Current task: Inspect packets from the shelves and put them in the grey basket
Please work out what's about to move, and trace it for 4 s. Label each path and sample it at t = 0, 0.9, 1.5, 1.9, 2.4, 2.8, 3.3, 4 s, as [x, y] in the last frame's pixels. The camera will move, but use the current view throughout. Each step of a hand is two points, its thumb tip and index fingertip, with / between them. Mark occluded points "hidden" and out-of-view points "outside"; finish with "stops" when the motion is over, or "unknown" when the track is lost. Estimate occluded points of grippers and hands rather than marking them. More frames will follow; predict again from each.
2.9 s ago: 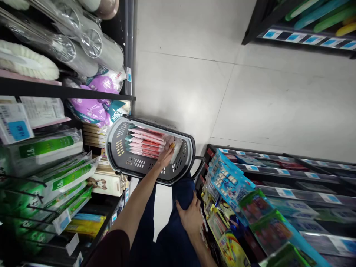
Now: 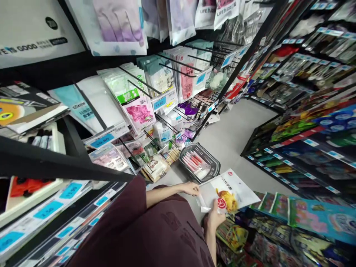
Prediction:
white disposable glove packet with food picture: [228, 194] [207, 190] [204, 188] [201, 183] [201, 179] [201, 178] [200, 181] [199, 183]
left hand: [201, 198]/[200, 194] [201, 177]/[199, 181] [200, 176]/[197, 178] [197, 172]/[196, 173] [196, 168]/[195, 170] [196, 168]/[194, 169] [198, 174]/[199, 171] [197, 176]/[199, 173]

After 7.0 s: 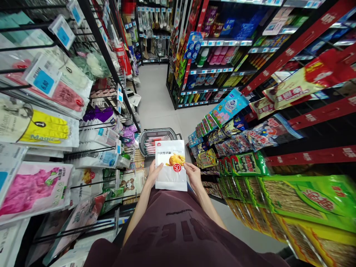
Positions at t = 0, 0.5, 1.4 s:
white disposable glove packet with food picture: [170, 165] [175, 167] [179, 174]
left hand: [163, 163]/[161, 159] [165, 164]/[163, 154] [169, 168]/[169, 158]
right hand: [185, 165]/[184, 163] [186, 167]/[185, 163] [185, 175]/[184, 168]

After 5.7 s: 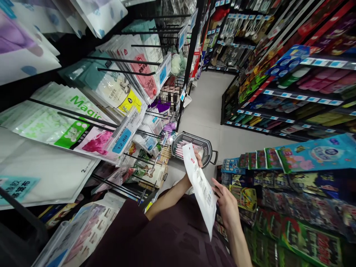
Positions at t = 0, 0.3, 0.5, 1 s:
white disposable glove packet with food picture: [200, 188] [212, 176] [219, 172] [219, 178]
right hand: [222, 187]/[214, 183] [238, 191]/[218, 185] [226, 189]/[222, 186] [225, 188]/[223, 189]

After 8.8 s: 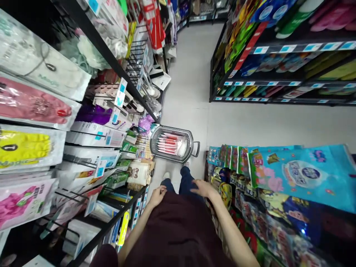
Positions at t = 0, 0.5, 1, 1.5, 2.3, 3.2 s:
left hand: [166, 190]/[168, 188] [171, 186]/[171, 186] [178, 189]/[175, 186] [173, 180]/[170, 173] [171, 174]/[167, 170] [171, 174]/[167, 170]
right hand: [189, 182]/[189, 181] [198, 163]/[196, 163] [184, 158]/[183, 157] [181, 151]/[181, 149] stops

